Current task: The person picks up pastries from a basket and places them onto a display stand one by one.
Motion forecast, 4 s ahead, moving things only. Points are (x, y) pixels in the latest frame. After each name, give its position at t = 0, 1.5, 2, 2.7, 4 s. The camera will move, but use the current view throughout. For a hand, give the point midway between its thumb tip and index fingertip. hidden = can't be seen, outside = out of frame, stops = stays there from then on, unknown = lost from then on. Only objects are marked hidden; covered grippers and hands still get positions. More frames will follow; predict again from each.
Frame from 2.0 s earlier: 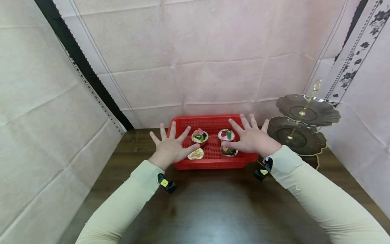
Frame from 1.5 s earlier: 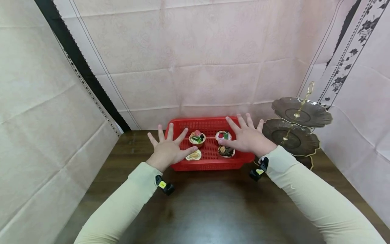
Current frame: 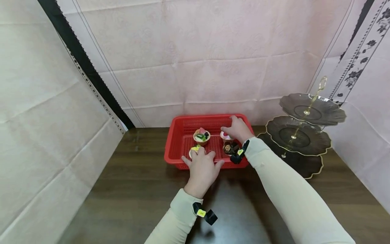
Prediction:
pink-frosted fruit cupcake: (225, 136) (225, 134) (223, 132) (227, 121) (293, 103)
right hand: (225, 123) (224, 137) (224, 138) (224, 120) (285, 103)

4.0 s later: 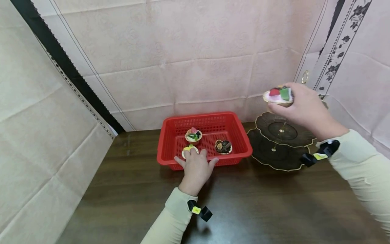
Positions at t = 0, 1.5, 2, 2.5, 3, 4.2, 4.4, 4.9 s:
pink-frosted fruit cupcake: (279, 97) (313, 93) (311, 91) (312, 91) (312, 89) (308, 91) stops
right hand: (272, 98) (308, 96) stops

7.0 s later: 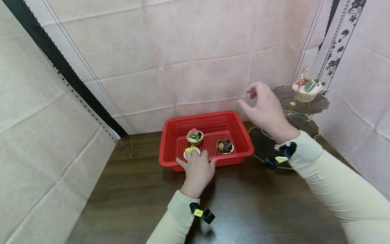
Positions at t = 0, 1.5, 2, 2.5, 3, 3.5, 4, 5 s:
cream cupcake with green and red fruit: (195, 136) (195, 136) (194, 135) (194, 135) (196, 130) (204, 118) (223, 105) (276, 87)
right hand: (241, 97) (194, 129) (192, 136) (193, 137) (195, 131) (203, 119) (222, 107) (272, 87)

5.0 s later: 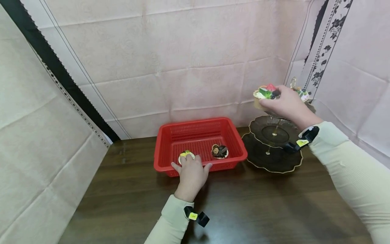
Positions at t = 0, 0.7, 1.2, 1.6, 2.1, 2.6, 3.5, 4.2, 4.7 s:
cream cupcake with green and red fruit: (267, 96) (278, 100) (280, 101) stops
right hand: (264, 95) (274, 99) (276, 103) (276, 104) (279, 101) (279, 102) (229, 127) (215, 148) (215, 152)

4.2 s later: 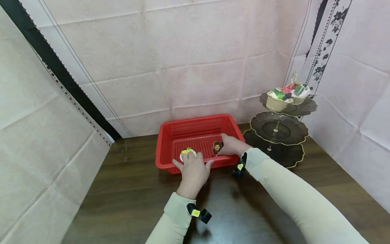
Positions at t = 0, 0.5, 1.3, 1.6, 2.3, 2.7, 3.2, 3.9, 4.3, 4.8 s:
chocolate-topped cupcake: (218, 147) (217, 147) (225, 135) (239, 130) (274, 131) (284, 129) (292, 126) (290, 124) stops
right hand: (216, 146) (216, 150) (223, 137) (235, 129) (269, 128) (280, 125) (288, 122) (287, 115) stops

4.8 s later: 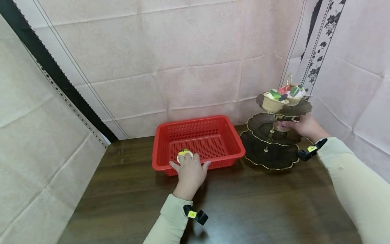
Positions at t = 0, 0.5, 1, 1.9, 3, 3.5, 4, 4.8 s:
right hand: (283, 115) (283, 115) (298, 119) (257, 132) (190, 150) (184, 154) stops

